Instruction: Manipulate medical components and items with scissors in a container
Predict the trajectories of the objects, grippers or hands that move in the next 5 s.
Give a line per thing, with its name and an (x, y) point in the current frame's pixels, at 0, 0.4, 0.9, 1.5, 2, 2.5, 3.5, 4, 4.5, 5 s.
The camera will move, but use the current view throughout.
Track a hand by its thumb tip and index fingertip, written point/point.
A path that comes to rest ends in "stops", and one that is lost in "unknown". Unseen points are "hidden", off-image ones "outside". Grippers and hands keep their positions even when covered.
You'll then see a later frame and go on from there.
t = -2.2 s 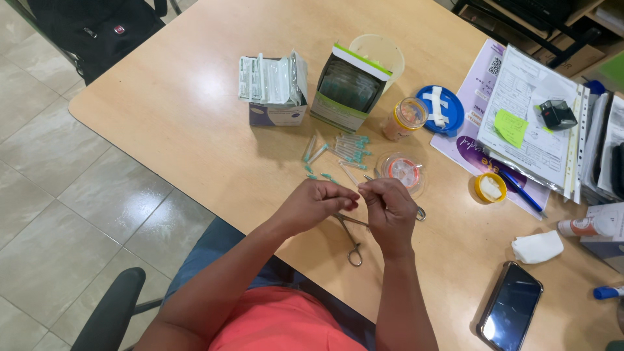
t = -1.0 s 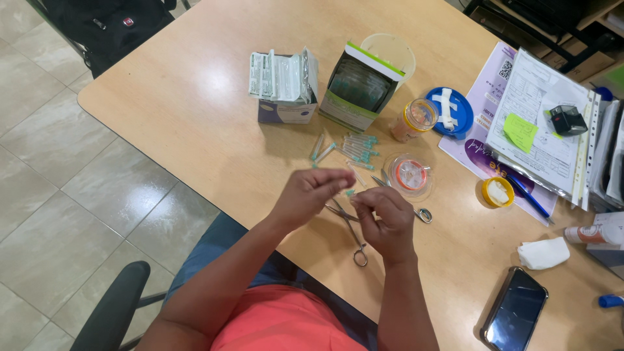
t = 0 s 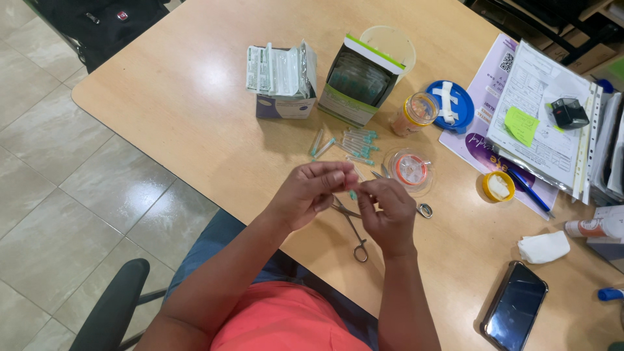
small needle with pink hub: (357, 185) (361, 190) (359, 186) (356, 194) (363, 190) (356, 185) (354, 205) (349, 214) (350, 215) (343, 212)
left hand: (342, 176)/(351, 166) (353, 201)/(360, 194) (348, 177)/(355, 172) (352, 203)/(358, 201) (351, 194)/(357, 193) (351, 182)/(357, 177) (352, 206)/(357, 205) (346, 216)/(351, 216) (346, 215)/(351, 213) (341, 213)/(342, 196)
right hand: (356, 184)/(359, 187) (365, 183)/(365, 185) (358, 185)/(358, 189) (362, 185)/(358, 182) (365, 182)/(371, 180) (362, 183)/(357, 187) (356, 205)/(363, 188) (350, 213)/(365, 198) (352, 214)/(371, 201) (346, 222)/(354, 183)

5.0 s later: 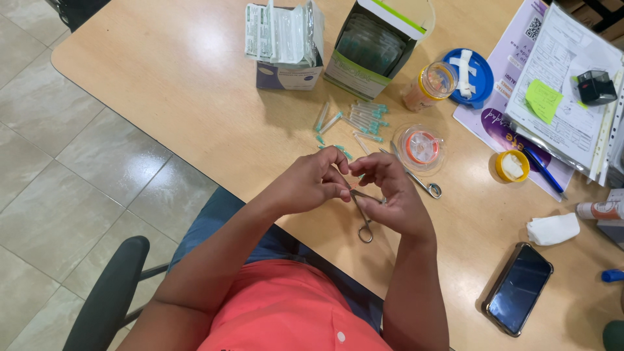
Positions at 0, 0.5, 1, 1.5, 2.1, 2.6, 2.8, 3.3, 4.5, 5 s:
small needle with pink hub: (350, 192) (344, 186) (355, 175) (354, 173) (338, 173) (336, 180) (341, 177) (403, 155) (397, 148) (399, 147)
left hand: (347, 194)/(349, 176) (341, 185)/(343, 168) (351, 181)/(356, 174) (351, 176)/(350, 176) (342, 172)/(340, 180) (333, 183)/(330, 186) (340, 179)/(334, 183) (382, 132)/(383, 129) (390, 145)/(392, 144) (392, 148)/(396, 146)
right hand: (353, 203)/(362, 162) (348, 182)/(347, 181) (361, 169)/(360, 174) (364, 167)/(364, 171) (337, 182)/(337, 167) (338, 184)/(335, 179) (346, 178)/(345, 176) (407, 157)/(410, 155) (407, 151)/(407, 152) (409, 149)/(409, 148)

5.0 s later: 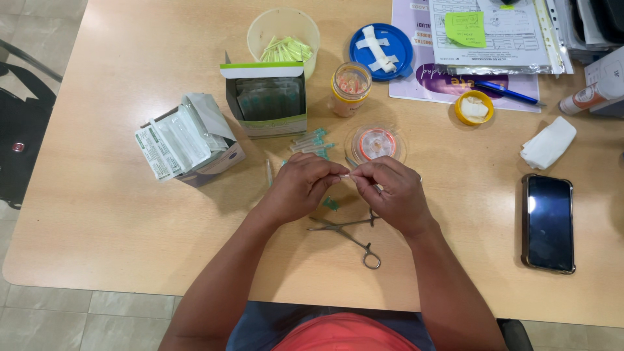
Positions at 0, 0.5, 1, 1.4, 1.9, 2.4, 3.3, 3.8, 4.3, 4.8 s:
small needle with pink hub: (346, 175) (346, 177) (346, 173) (347, 176) (345, 181) (346, 187) stops
left hand: (341, 178)/(344, 174) (342, 177)/(345, 175) (338, 177)/(351, 172) (343, 174)/(354, 172) (343, 187)/(346, 189) (344, 189)/(345, 191) (343, 191)/(345, 193) (345, 192)/(347, 193) stops
right hand: (356, 172)/(355, 173) (351, 178)/(349, 173) (344, 196)/(351, 153) (349, 188)/(351, 163) (346, 192)/(344, 177) (347, 195)/(346, 185) (351, 196)/(351, 188) stops

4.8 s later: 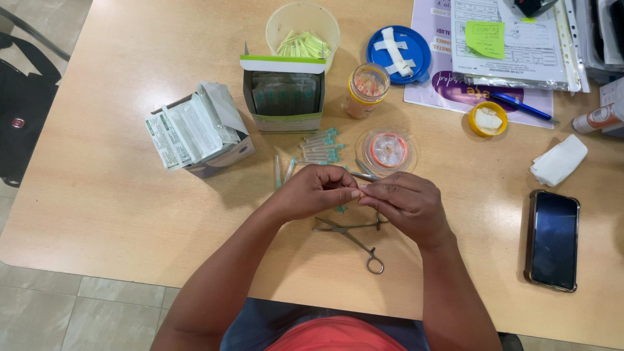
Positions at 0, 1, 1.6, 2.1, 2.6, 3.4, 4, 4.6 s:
small needle with pink hub: (360, 190) (354, 186) (353, 178) (358, 185) stops
left hand: (358, 193)/(358, 193) (353, 186)/(364, 183) (349, 182)/(362, 172) (351, 183)/(358, 184) (348, 180)/(356, 188) (352, 185)/(359, 191) stops
right hand: (361, 196)/(363, 190) (361, 193)/(362, 189) (353, 194)/(359, 179) (359, 190)/(363, 189) (369, 186)/(372, 182) (365, 191)/(374, 189) (364, 191)/(372, 196) (366, 183)/(367, 193)

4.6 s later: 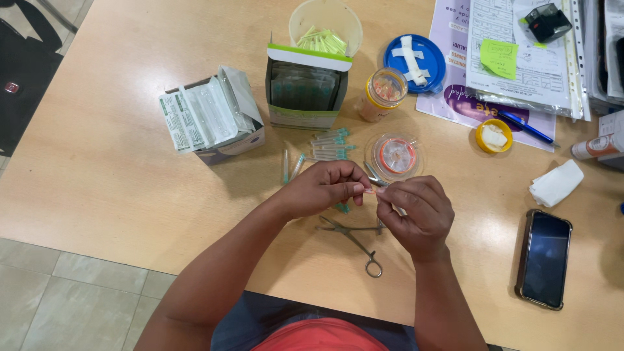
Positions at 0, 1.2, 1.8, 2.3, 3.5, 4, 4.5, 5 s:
right hand: (380, 185)/(380, 195) (387, 184)/(382, 193) (390, 183)/(384, 191) (388, 183)/(383, 190) (384, 187)/(383, 187) (381, 197)/(396, 185) (380, 203)/(385, 191) (376, 202)/(381, 201)

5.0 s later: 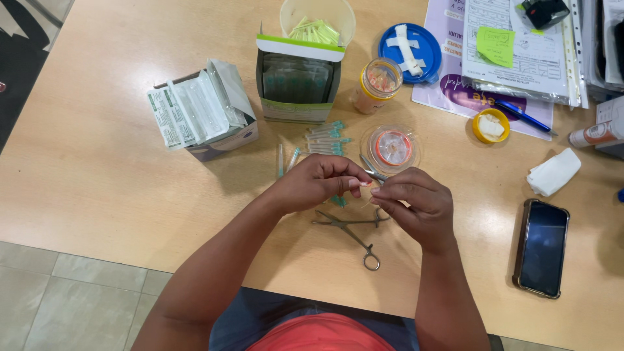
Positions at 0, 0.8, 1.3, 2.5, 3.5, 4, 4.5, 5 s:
small needle with pink hub: (364, 183) (365, 184) (366, 185) (365, 184) (366, 183) (383, 210) (379, 206) (379, 203)
left hand: (360, 182)/(369, 181) (362, 183)/(369, 180) (361, 184)/(369, 180) (362, 185)/(368, 179) (361, 180)/(366, 177) (374, 205)/(384, 209) (371, 204)/(380, 203) (369, 201)/(377, 199)
right hand: (372, 195)/(376, 193) (370, 193)/(374, 196) (371, 192)/(374, 197) (385, 180)/(378, 188) (379, 194)/(380, 199) (416, 204)/(415, 218) (408, 198)/(404, 208) (395, 201)/(394, 207)

